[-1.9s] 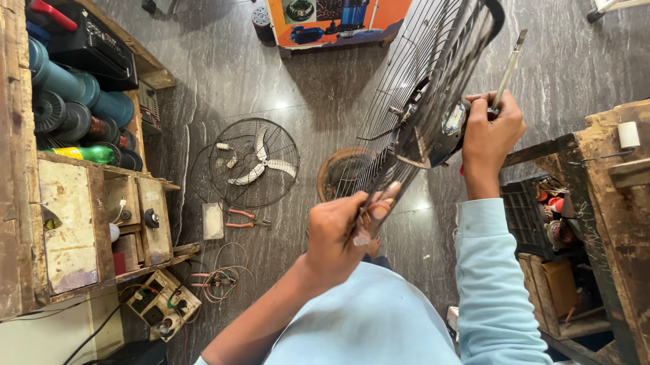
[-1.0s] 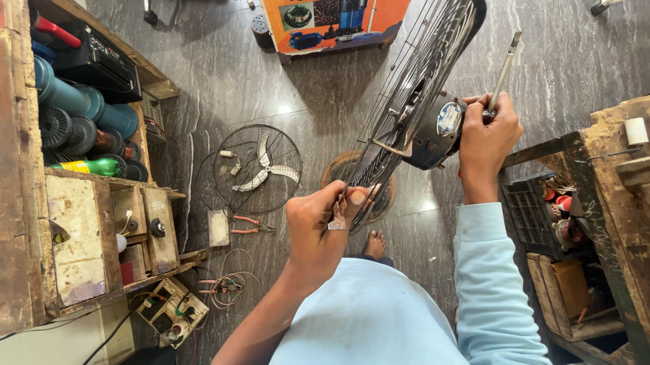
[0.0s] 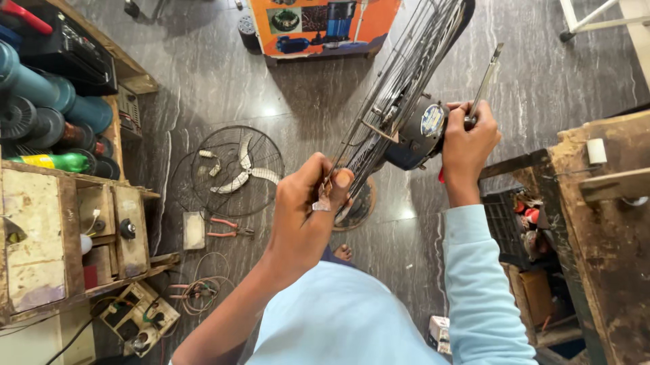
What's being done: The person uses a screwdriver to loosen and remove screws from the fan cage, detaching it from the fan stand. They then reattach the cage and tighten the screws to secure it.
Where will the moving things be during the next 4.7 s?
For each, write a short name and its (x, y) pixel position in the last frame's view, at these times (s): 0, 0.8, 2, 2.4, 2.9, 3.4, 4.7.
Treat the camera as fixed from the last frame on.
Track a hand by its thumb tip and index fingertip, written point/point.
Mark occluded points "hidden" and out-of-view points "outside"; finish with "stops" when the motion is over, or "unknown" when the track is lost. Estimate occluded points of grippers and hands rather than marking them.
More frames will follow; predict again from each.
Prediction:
red-handled screwdriver: (472, 114) (470, 116) (423, 171) (422, 172) (419, 169) (418, 166) (406, 170)
left hand: (348, 173)/(330, 196) (327, 197)/(321, 196) (346, 180)/(330, 193) (350, 184)/(330, 198) stops
right hand: (461, 108)/(455, 112) (458, 109)/(451, 111) (402, 158)/(406, 157) (398, 156)/(401, 160) (402, 156)/(405, 157) (405, 165)/(408, 156) (399, 160)/(403, 165)

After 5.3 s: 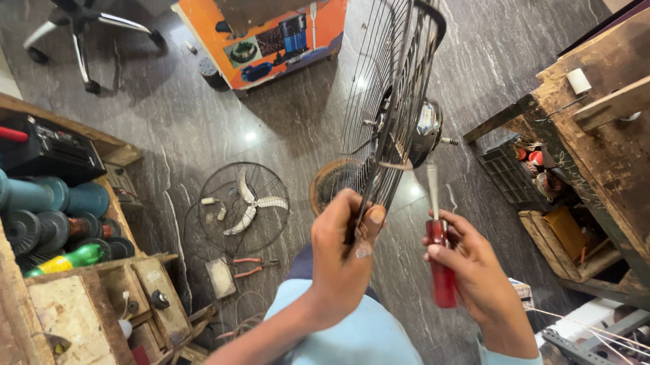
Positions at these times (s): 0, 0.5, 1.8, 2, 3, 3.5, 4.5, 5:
fan head with black wire cage: (396, 122) (391, 132) (405, 119) (409, 120) (411, 120) (414, 120) (421, 124) (423, 125)
red-handled screwdriver: (438, 233) (447, 253) (436, 198) (436, 197) (436, 193) (444, 194) (452, 194) (451, 193)
left hand: (384, 205)/(366, 227) (387, 215)/(381, 194) (411, 189)/(417, 167) (414, 190)/(420, 165) (423, 189)/(423, 153) (430, 200)/(428, 160) (431, 208)/(427, 163) (437, 208)/(430, 163)
right hand: (434, 251)/(433, 218) (447, 284)/(464, 241) (437, 234)/(448, 218) (437, 235)/(448, 217) (430, 222)/(446, 207) (441, 225)/(451, 215) (451, 229)/(471, 216) (447, 235)/(489, 213)

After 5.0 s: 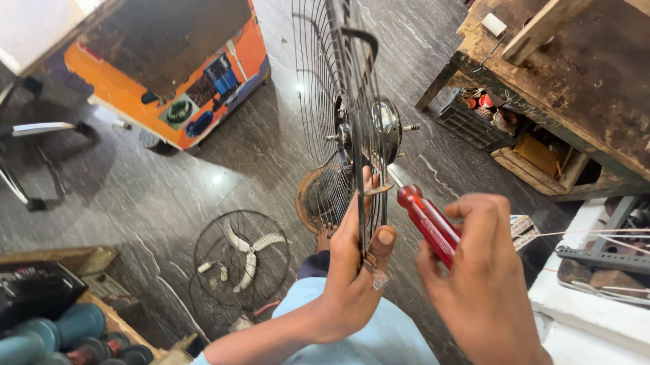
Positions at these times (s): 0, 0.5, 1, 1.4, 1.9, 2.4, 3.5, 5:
fan head with black wire cage: (353, 132) (352, 125) (355, 131) (361, 134) (352, 124) (350, 128) (355, 128) (343, 118)
red-handled screwdriver: (408, 195) (405, 192) (409, 191) (405, 198) (404, 195) (399, 193) (409, 190) (399, 156)
left hand: (391, 227)/(373, 172) (388, 224)/(372, 169) (395, 221)/(372, 168) (395, 222)/(377, 168) (391, 211)/(370, 155) (392, 271)/(355, 250) (375, 151)/(382, 141) (367, 127)/(372, 119)
right hand: (422, 241)/(454, 204) (413, 229)/(441, 206) (414, 216)/(446, 215) (411, 244)/(416, 219) (433, 236)/(429, 203) (403, 228)/(411, 195) (437, 230)/(415, 180) (426, 192)/(420, 168)

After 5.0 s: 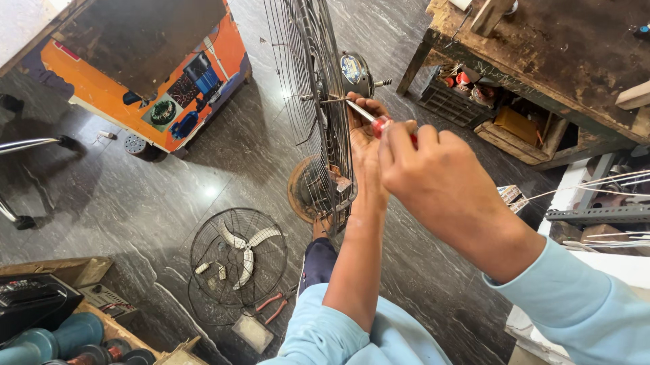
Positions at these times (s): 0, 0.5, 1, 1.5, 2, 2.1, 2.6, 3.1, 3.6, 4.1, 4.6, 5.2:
red-handled screwdriver: (381, 126) (376, 128) (379, 119) (376, 125) (373, 133) (373, 133) (374, 136) (369, 135) (367, 136) (361, 129) (368, 131) (370, 130)
left hand: (349, 107)/(353, 99) (350, 108)/(354, 96) (350, 99)/(351, 89) (346, 101)/(347, 95) (339, 105)/(347, 97) (339, 104)/(347, 97) (345, 106)/(349, 103) (350, 111)/(353, 101) (364, 114)/(363, 100) (366, 121)/(366, 106) (356, 112)/(363, 104) (348, 106)/(357, 101)
right hand: (410, 158)/(402, 135) (388, 159)/(392, 141) (399, 144)/(392, 124) (404, 160)/(388, 137) (398, 168)/(384, 138) (397, 166)/(384, 138) (392, 164)/(383, 142) (392, 168)/(381, 145) (386, 174)/(377, 148) (381, 154)/(367, 129) (373, 145)/(390, 146) (400, 151)/(400, 128)

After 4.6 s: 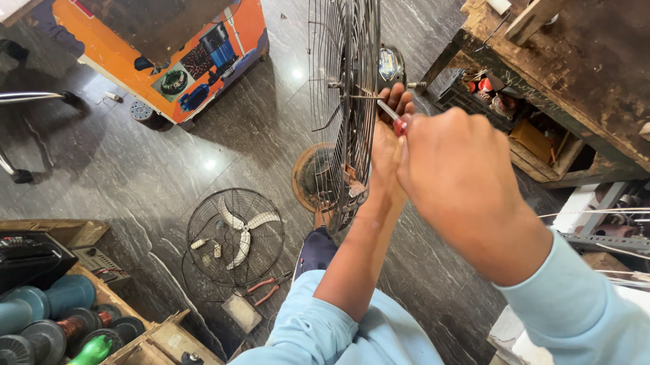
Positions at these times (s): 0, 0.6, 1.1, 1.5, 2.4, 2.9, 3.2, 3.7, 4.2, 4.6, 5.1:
fan head with black wire cage: (354, 93) (352, 92) (349, 93) (350, 91) (340, 86) (339, 85) (341, 83) (346, 85) stops
red-handled screwdriver: (400, 125) (403, 123) (406, 122) (398, 124) (395, 119) (399, 118) (395, 113) (398, 116) (400, 125) (400, 132) (385, 126)
left hand: (379, 102)/(389, 94) (373, 94)/(384, 90) (371, 94)/(377, 93) (368, 92)/(373, 92) (359, 85)/(367, 76) (359, 83)/(365, 76) (360, 82)/(365, 80) (361, 89)/(374, 78) (362, 98)/(375, 80) (358, 95)/(377, 77) (359, 92)/(373, 85)
right hand: (404, 140)/(422, 143) (432, 150)/(436, 124) (438, 150)/(437, 133) (416, 152)/(421, 93) (417, 148)/(414, 136) (430, 157)/(423, 117) (410, 137)/(424, 130) (423, 157)/(422, 118) (430, 168)/(431, 133) (428, 178)/(429, 144) (415, 171)/(398, 133)

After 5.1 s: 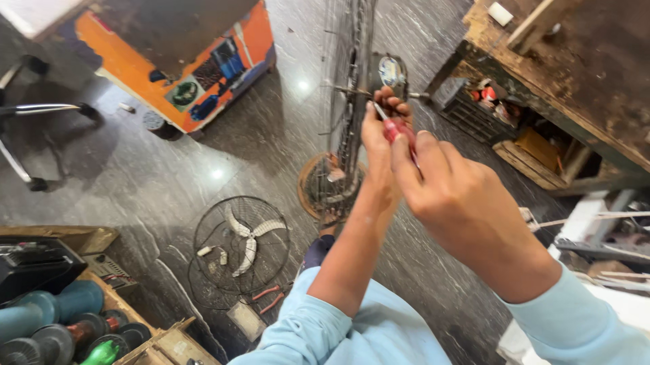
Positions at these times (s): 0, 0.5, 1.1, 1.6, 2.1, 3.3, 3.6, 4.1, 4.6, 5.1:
red-handled screwdriver: (394, 130) (389, 125) (386, 131) (380, 128) (385, 126) (393, 132) (390, 134) (392, 127) (397, 121) (401, 133)
right hand: (423, 174)/(407, 137) (398, 154)/(390, 132) (386, 156)/(416, 148) (389, 167)/(389, 142) (400, 165)/(391, 137) (398, 166)/(403, 111) (412, 178)/(391, 146) (381, 163)/(402, 104) (396, 146)/(431, 140) (421, 167)/(434, 133)

